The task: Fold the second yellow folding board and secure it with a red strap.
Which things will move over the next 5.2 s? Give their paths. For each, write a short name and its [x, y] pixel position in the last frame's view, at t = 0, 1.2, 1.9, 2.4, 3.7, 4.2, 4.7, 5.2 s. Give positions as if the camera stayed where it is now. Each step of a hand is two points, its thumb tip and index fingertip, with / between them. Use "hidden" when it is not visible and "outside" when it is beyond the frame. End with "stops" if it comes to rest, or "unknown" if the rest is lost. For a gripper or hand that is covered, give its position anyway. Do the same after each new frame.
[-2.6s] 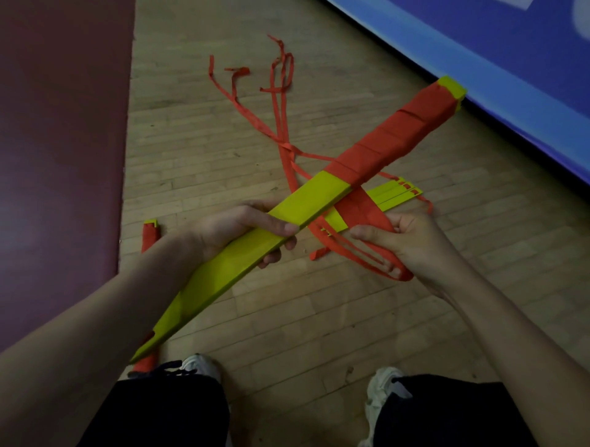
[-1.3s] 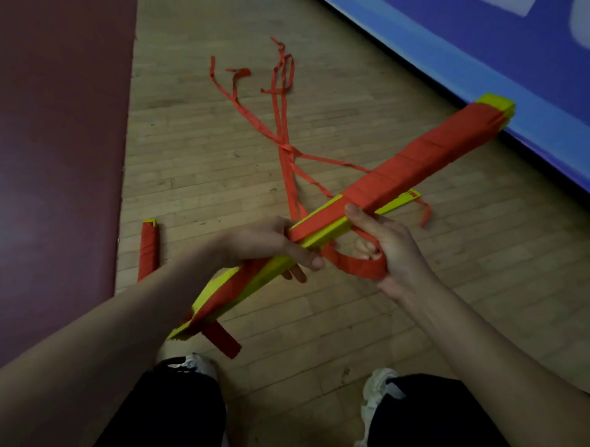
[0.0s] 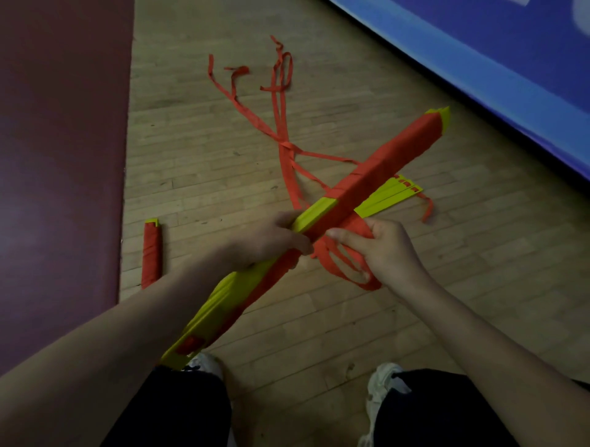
yellow folding board: [318, 219] [340, 204] [320, 221] [346, 219] [330, 193] [332, 202] [353, 216] [354, 203]
red strap: [360, 253] [372, 256] [357, 258] [366, 266] [368, 240] [370, 258] [370, 274] [370, 266]
left hand: [312, 251]/[318, 236] [313, 270]/[326, 255] [312, 246]/[314, 242] [316, 234]/[316, 216] [309, 229]/[317, 245] [314, 244]/[311, 242] [315, 243]/[314, 226] [332, 255]/[334, 243]
right hand: [327, 227]/[342, 245] [343, 213]/[342, 215] [326, 233]/[341, 246] [338, 208]/[341, 227] [348, 216]/[349, 219] [340, 224]/[353, 243] [347, 209]/[361, 241] [352, 202]/[364, 219]

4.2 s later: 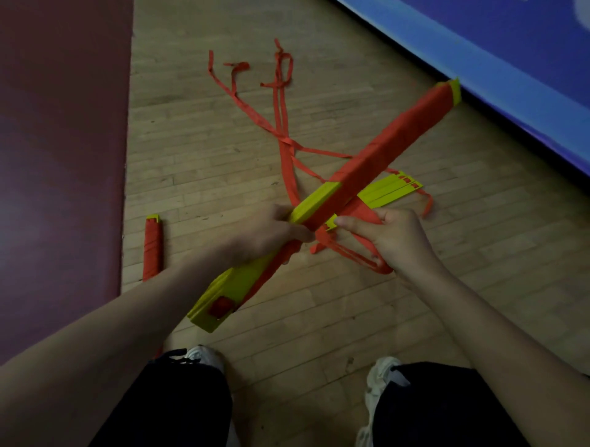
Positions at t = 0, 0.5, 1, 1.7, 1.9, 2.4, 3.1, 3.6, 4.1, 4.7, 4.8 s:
yellow folding board: [332, 195] [352, 209] [353, 196] [340, 192] [328, 188] [342, 206] [373, 187] [371, 170] [353, 188] [331, 167] [341, 176]
red strap: [369, 251] [369, 266] [369, 258] [368, 247] [366, 249] [362, 255] [373, 257] [378, 257] [371, 251] [361, 237] [358, 240]
left hand: [314, 237]/[310, 235] [314, 236]/[314, 219] [331, 247]/[333, 235] [313, 191]/[316, 250] [305, 190]/[307, 240] [323, 221]/[319, 240] [352, 235]/[329, 223] [322, 229]/[334, 252] [313, 246]/[324, 247] [307, 232]/[306, 224] [308, 236]/[305, 230]
right hand: [339, 217]/[352, 236] [346, 202]/[360, 233] [352, 195]/[363, 212] [341, 215]/[345, 223] [339, 227]/[337, 227] [329, 220]/[340, 239] [353, 203]/[364, 216] [350, 196]/[353, 208] [339, 214]/[344, 221] [337, 212]/[349, 225] [331, 211]/[346, 227]

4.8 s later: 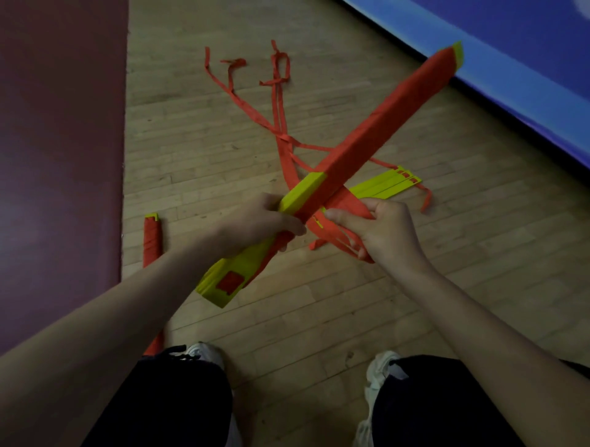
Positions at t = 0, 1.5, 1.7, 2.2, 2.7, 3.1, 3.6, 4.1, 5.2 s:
yellow folding board: [336, 171] [352, 153] [341, 156] [359, 178] [389, 188] [399, 169] [380, 155] [345, 172] [409, 155]
red strap: [353, 235] [367, 235] [363, 234] [361, 245] [367, 257] [367, 251] [368, 246] [355, 245] [362, 245]
left hand: [303, 232]/[301, 226] [292, 238]/[306, 228] [290, 235]/[302, 224] [315, 244]/[319, 211] [311, 228]/[317, 206] [337, 230]/[326, 222] [317, 248]/[322, 249] [304, 228]/[304, 238] [323, 239]/[308, 208]
right hand: [326, 207]/[341, 222] [347, 213]/[342, 214] [342, 216]/[344, 213] [332, 206]/[344, 223] [339, 196]/[353, 230] [346, 197]/[351, 209] [338, 200]/[342, 205] [332, 230]/[330, 226] [338, 198]/[342, 207]

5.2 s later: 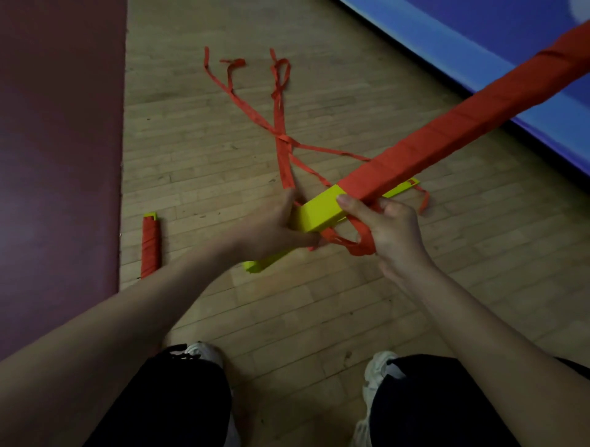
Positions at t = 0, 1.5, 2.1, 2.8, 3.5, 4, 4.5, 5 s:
yellow folding board: [410, 157] [361, 169] [392, 168] [385, 165] [381, 146] [382, 148] [402, 140] [388, 143]
red strap: [363, 245] [349, 251] [357, 257] [364, 246] [360, 252] [360, 252] [370, 245] [370, 233]
left hand: [325, 240]/[310, 208] [313, 237]/[310, 230] [333, 233]/[313, 219] [312, 246]/[317, 244] [328, 227]/[326, 239] [312, 231]/[320, 286] [332, 245]/[335, 244] [311, 248]/[337, 225]
right hand: [340, 199]/[343, 207] [324, 219]/[333, 232] [333, 199]/[346, 221] [351, 187]/[360, 203] [341, 191]/[350, 207] [344, 190]/[353, 205] [358, 182]/[362, 195] [346, 193]/[352, 203]

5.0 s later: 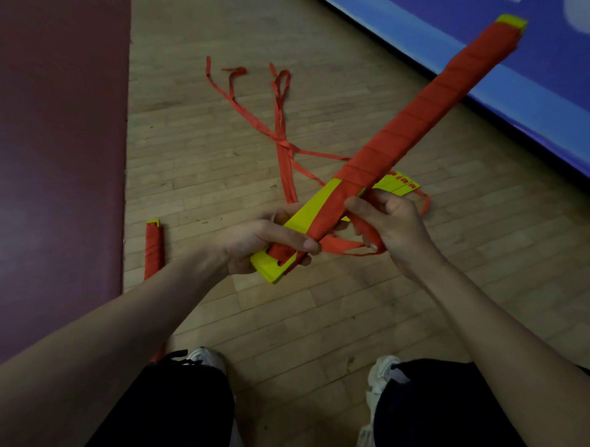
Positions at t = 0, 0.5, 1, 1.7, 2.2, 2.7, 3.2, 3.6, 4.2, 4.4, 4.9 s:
yellow folding board: [385, 149] [387, 151] [382, 162] [434, 156] [393, 161] [359, 135] [383, 163] [412, 170] [398, 134] [394, 130] [383, 136]
red strap: [370, 238] [360, 235] [360, 251] [363, 255] [369, 257] [351, 237] [346, 259] [356, 263] [358, 246] [358, 240] [353, 246]
left hand: [312, 253]/[337, 230] [306, 240]/[331, 224] [314, 253]/[325, 223] [339, 217]/[326, 196] [326, 229]/[332, 247] [314, 214]/[310, 216] [324, 225]/[301, 208] [332, 237]/[318, 213] [328, 250]/[332, 248] [323, 248]/[329, 241] [317, 238]/[310, 222]
right hand: [346, 199]/[352, 208] [344, 216]/[344, 213] [338, 216]/[354, 235] [342, 192]/[356, 213] [337, 211]/[345, 220] [332, 224]/[332, 219] [328, 198]/[344, 239] [335, 201]/[347, 227] [337, 202]/[338, 211] [340, 215]/[332, 217] [320, 211]/[338, 237]

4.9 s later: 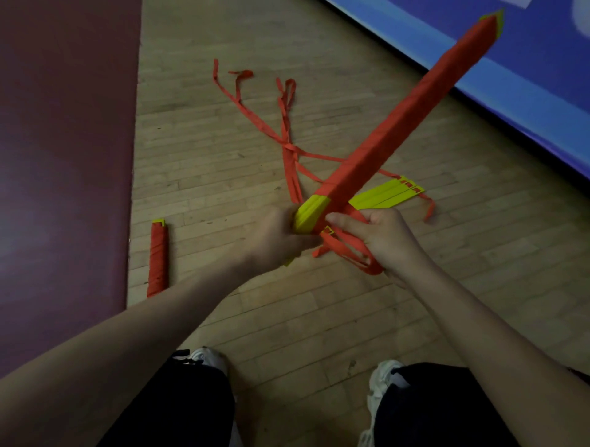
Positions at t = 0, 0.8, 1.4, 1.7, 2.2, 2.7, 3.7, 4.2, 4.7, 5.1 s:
yellow folding board: [387, 140] [413, 126] [384, 119] [370, 115] [437, 153] [413, 122] [373, 109] [438, 127] [401, 111] [391, 111]
red strap: [356, 249] [374, 254] [361, 239] [353, 237] [362, 265] [377, 262] [358, 248] [345, 263] [364, 260] [355, 249]
left hand: [320, 240]/[313, 224] [339, 240]/[346, 243] [326, 215]/[332, 228] [316, 224]/[314, 221] [331, 236]/[315, 207] [341, 242]/[346, 250] [316, 230]/[320, 218] [326, 234]/[311, 205] [328, 249]/[335, 244] [324, 240]/[326, 236]
right hand: [324, 213]/[341, 239] [342, 198]/[347, 213] [340, 205]/[336, 209] [333, 214]/[333, 220] [332, 195]/[348, 228] [337, 205]/[343, 217] [327, 211]/[337, 225] [320, 198]/[328, 222] [329, 204]/[334, 212] [330, 218]/[326, 215]

